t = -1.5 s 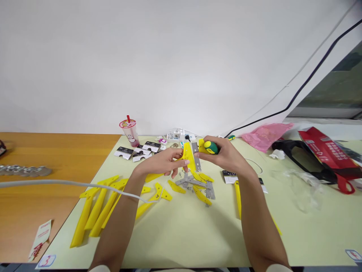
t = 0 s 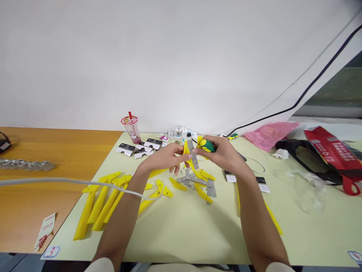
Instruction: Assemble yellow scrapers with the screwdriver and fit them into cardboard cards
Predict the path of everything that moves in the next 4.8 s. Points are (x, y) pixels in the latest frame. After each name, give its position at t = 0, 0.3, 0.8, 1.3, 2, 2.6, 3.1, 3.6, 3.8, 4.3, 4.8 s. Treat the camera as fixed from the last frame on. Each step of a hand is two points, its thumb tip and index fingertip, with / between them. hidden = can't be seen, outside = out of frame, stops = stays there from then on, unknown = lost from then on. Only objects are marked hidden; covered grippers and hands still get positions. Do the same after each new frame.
metal scraper blade: (192, 154) (188, 145) (187, 144) (186, 143) (187, 143) (188, 144) (186, 141) hidden hidden hidden (192, 139)
yellow scraper clamp plate: (200, 143) (217, 131) (221, 126) (218, 132) (203, 140) (197, 144) (192, 144) (188, 145) stops
green and yellow screwdriver: (208, 146) (230, 134) (239, 131) (238, 133) (223, 139) (216, 141) (209, 142) (205, 142) stops
left hand: (197, 157)/(190, 162) (192, 148)/(188, 154) (191, 146)/(185, 152) (191, 146)/(184, 152) (192, 146)/(186, 152) (192, 146)/(186, 151) (193, 147)/(189, 151) (194, 151)/(188, 155) (193, 153)/(185, 158) (195, 153)/(186, 158) (195, 150)/(188, 155)
right hand: (192, 149)/(206, 151) (210, 131)/(212, 135) (217, 129)/(220, 129) (218, 128)/(221, 131) (202, 141)/(207, 140) (197, 144)/(201, 145) (192, 143)/(197, 146) (187, 144)/(192, 147) (186, 145)/(192, 147) (186, 144)/(192, 147) (187, 142)/(192, 146)

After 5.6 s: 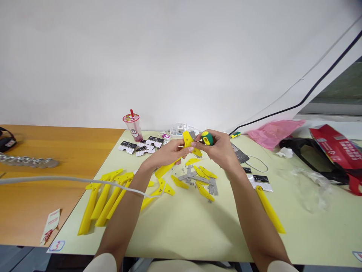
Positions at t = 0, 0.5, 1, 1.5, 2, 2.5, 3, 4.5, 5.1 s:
yellow scraper handle: (174, 160) (175, 160) (175, 159) (175, 159) (176, 159) (176, 158) (176, 146) (176, 145) (172, 142)
metal scraper blade: (195, 138) (195, 141) (195, 140) (196, 141) (196, 139) (196, 138) (185, 122) (182, 119) (178, 118)
yellow scraper clamp plate: (190, 143) (191, 145) (191, 144) (192, 143) (192, 142) (192, 141) (183, 127) (180, 125) (176, 123)
green and yellow screwdriver: (207, 138) (209, 137) (209, 137) (209, 136) (210, 136) (210, 136) (226, 135) (217, 170) (209, 180)
left hand: (197, 148)/(189, 153) (197, 151)/(188, 155) (198, 153)/(190, 155) (199, 150)/(194, 153) (199, 149)/(194, 152) (199, 149)/(196, 151) (190, 132)/(187, 134) (187, 128)/(183, 132) (183, 126)/(180, 129)
right hand: (189, 142)/(198, 142) (192, 140)/(199, 140) (192, 140)/(199, 140) (192, 139)/(199, 140) (193, 139)/(200, 140) (193, 138)/(200, 140) (208, 134)/(214, 138) (211, 173)/(209, 175) (203, 185)/(203, 185)

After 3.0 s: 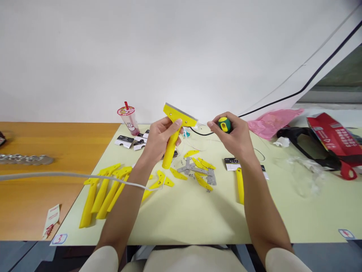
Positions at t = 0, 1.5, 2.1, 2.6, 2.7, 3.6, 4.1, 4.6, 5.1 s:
yellow scraper handle: (174, 138) (174, 136) (169, 133) (171, 137) (171, 138) (173, 138) (176, 142) (177, 148) (179, 149)
metal scraper blade: (182, 112) (178, 109) (174, 108) (177, 113) (177, 113) (182, 116) (188, 120) hidden hidden
yellow scraper clamp plate: (180, 117) (177, 114) (173, 113) (176, 117) (176, 118) (180, 120) (186, 125) (190, 130) (192, 132)
green and yellow screwdriver: (225, 125) (215, 161) (207, 171) (206, 173) (205, 172) (234, 117) (234, 120) (207, 129) (206, 129)
left hand: (187, 121)/(184, 124) (184, 117)/(180, 122) (180, 115)/(177, 119) (183, 120)/(180, 124) (183, 120)/(180, 124) (187, 124)/(185, 126) (194, 128)/(191, 129) (200, 136)/(195, 139) (197, 139)/(193, 143)
right hand: (207, 124)/(213, 129) (209, 164)/(207, 166) (202, 176)/(202, 176) (201, 177)/(201, 178) (201, 177)/(201, 177) (210, 113)/(215, 118) (211, 116)/(215, 120) (193, 129)/(194, 130) (193, 132)/(194, 133)

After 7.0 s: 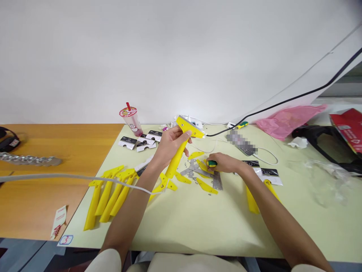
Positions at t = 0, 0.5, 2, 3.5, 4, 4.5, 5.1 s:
green and yellow screwdriver: (212, 163) (219, 177) (200, 178) (199, 176) (196, 158) (197, 174) (196, 173)
right hand: (209, 170)/(209, 168) (214, 180)/(211, 179) (200, 181)/(197, 183) (198, 179)/(198, 180) (193, 162)/(193, 162) (197, 182)/(195, 179) (196, 179)/(197, 178)

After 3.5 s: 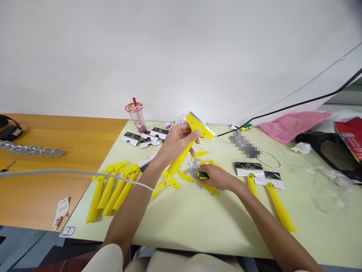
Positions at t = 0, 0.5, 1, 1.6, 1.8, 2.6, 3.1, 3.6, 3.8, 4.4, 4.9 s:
metal scraper blade: (203, 123) (202, 122) (199, 120) (201, 122) (201, 122) (199, 124) (204, 130) (203, 126) (202, 126) (205, 129) (206, 130)
yellow scraper clamp plate: (200, 127) (199, 126) (196, 124) (198, 126) (198, 126) (196, 127) (201, 133) (201, 131) (201, 131) (202, 134) (203, 136)
green and yellow screwdriver: (203, 175) (201, 158) (201, 173) (199, 172) (199, 173) (210, 159) (242, 136) (220, 142) stops
small metal screw: (192, 122) (191, 121) (189, 120) (190, 122) (190, 122) (190, 123) (196, 129) (197, 128) (198, 128) (200, 130) (200, 132)
left hand: (210, 132)/(203, 133) (207, 131)/(201, 132) (205, 129)/(200, 129) (205, 131)/(201, 130) (205, 131)/(202, 130) (205, 132)/(199, 133) (208, 138)/(203, 139) (211, 138)/(205, 138) (211, 139)/(206, 139) (212, 142)/(207, 143) (211, 144)/(208, 142)
right hand: (201, 178)/(201, 180) (197, 161)/(197, 161) (201, 181)/(198, 178) (199, 178)/(200, 177) (199, 178)/(200, 177) (203, 164)/(204, 165) (221, 134)/(224, 136) (206, 142)/(208, 143) (207, 141)/(209, 142) (204, 143)/(210, 145) (204, 145)/(212, 146)

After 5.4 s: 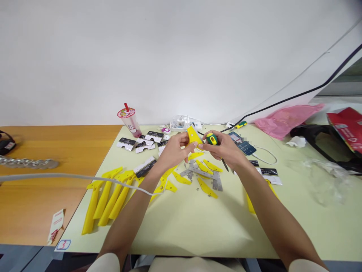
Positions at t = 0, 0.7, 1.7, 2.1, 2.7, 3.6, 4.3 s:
yellow scraper handle: (179, 159) (178, 160) (180, 157) (180, 158) (180, 159) (190, 149) (189, 150)
metal scraper blade: (197, 133) (193, 136) (196, 137) (195, 136) (198, 138) (208, 134) (207, 133)
yellow scraper clamp plate: (195, 138) (191, 140) (193, 141) (194, 141) (195, 142) (204, 139) (204, 139)
green and yellow screwdriver: (212, 140) (207, 142) (206, 143) (206, 143) (208, 143) (218, 135) (218, 135)
left hand: (203, 144)/(200, 143) (199, 146)/(196, 145) (202, 147)/(199, 144) (202, 147)/(199, 145) (202, 146)/(193, 141) (194, 147)/(206, 133) (190, 150)/(207, 146)
right hand: (196, 146)/(204, 143) (192, 147)/(200, 147) (196, 149)/(200, 149) (195, 149)/(200, 149) (196, 148)/(203, 150) (203, 137)/(208, 139) (203, 136)/(209, 139)

